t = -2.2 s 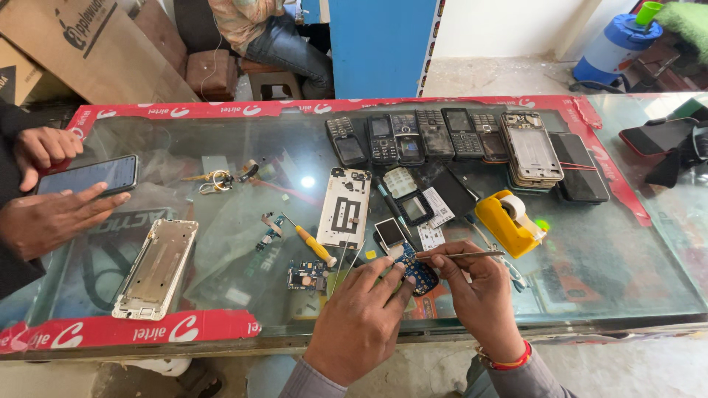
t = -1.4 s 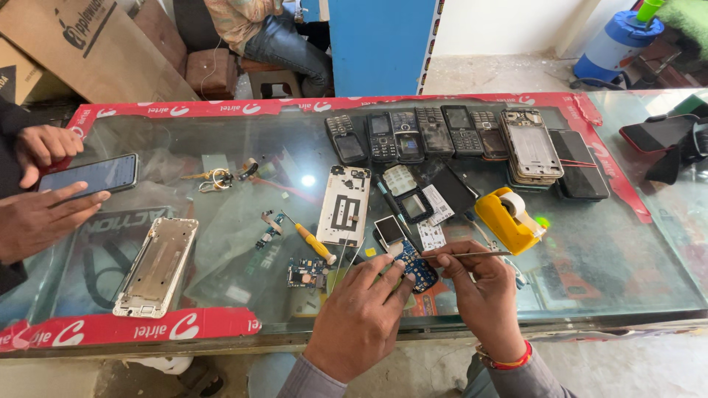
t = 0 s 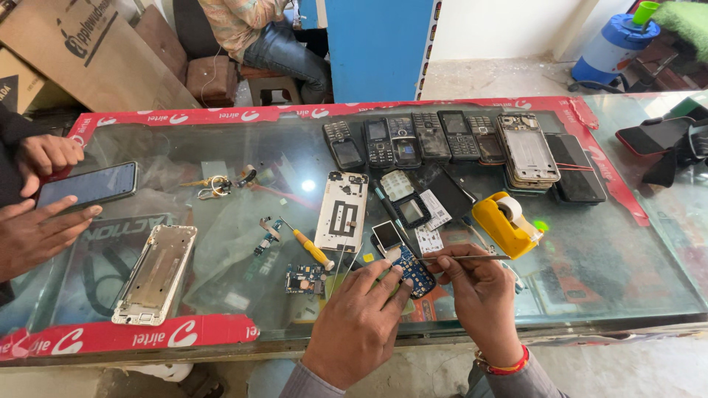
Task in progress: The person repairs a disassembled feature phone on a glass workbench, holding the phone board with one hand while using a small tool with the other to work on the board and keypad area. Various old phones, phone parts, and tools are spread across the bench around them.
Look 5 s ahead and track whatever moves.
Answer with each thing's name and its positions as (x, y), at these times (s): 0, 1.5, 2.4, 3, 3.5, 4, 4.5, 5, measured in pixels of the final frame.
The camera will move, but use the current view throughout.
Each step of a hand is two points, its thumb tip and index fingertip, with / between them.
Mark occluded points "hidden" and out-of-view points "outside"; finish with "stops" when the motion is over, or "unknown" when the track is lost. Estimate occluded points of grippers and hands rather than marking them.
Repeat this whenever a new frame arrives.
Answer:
thin metal scraping tool: (462, 258) (464, 258) (455, 264) (454, 265) (454, 265) (450, 265) (443, 267) (444, 268)
left hand: (397, 313)/(404, 281) (399, 311)/(406, 280) (418, 314)/(415, 285) (414, 319)/(414, 287) (413, 319)/(412, 287) stops
right hand: (444, 255)/(434, 255) (444, 256)/(437, 254) (435, 264)/(426, 263) (433, 264)/(425, 264) (434, 263)/(425, 261) (430, 267)/(422, 265) (423, 268)/(411, 265) (423, 269)/(411, 267)

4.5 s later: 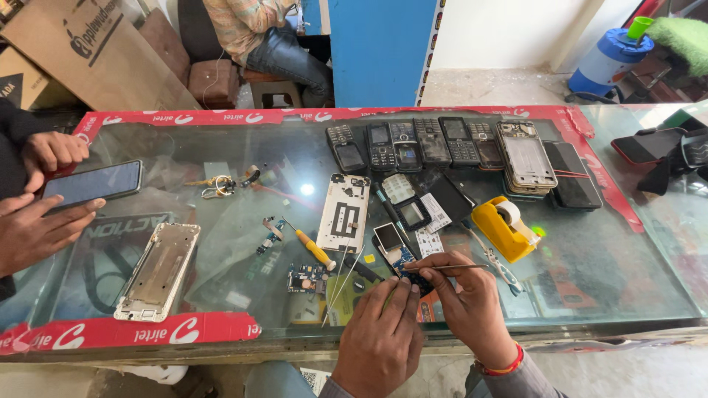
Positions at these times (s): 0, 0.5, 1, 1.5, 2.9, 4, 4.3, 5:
thin metal scraping tool: (445, 268) (446, 268) (446, 269) (445, 270) (475, 265) (462, 277) (461, 276) (473, 280)
right hand: (426, 269)/(414, 266) (426, 269)/(414, 268) (427, 271)/(415, 268) (425, 272)/(414, 268) (452, 261)/(446, 256) (441, 276)/(432, 274) (442, 277)/(432, 275) (450, 279)/(445, 277)

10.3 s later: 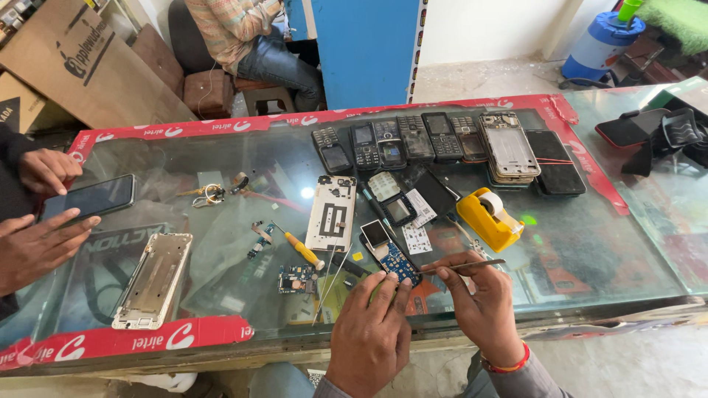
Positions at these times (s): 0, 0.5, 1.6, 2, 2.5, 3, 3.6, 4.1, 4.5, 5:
thin metal scraping tool: (460, 265) (464, 268) (457, 264) (471, 261) (448, 257) (443, 263) (442, 262) (443, 261) (445, 264) (449, 266)
left hand: (400, 319)/(405, 280) (400, 319)/(405, 281) (401, 318)/(405, 282) (401, 319)/(405, 282) (382, 300)/(384, 263) stops
right hand: (443, 269)/(438, 267) (443, 269)/(435, 269) (438, 263)/(428, 261) (447, 262)/(444, 258) (426, 264)/(426, 261) (420, 269)/(421, 267) (421, 268)/(419, 266) (423, 269)/(422, 267) (424, 272)/(422, 271) (428, 273)/(426, 273)

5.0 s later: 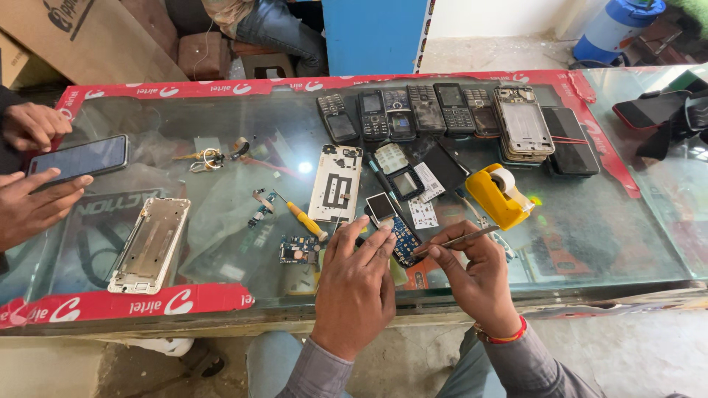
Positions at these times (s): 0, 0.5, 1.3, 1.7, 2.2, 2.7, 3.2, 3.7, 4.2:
thin metal scraping tool: (456, 240) (464, 241) (468, 237) (465, 240) (462, 241) (460, 241) (460, 224) (453, 222) (454, 222)
right hand: (433, 246)/(432, 246) (439, 246)/(440, 244) (443, 240)/(447, 238) (442, 242)/(446, 238) (436, 242)/(436, 244) (436, 241)/(437, 241) (437, 228)/(434, 225) stops

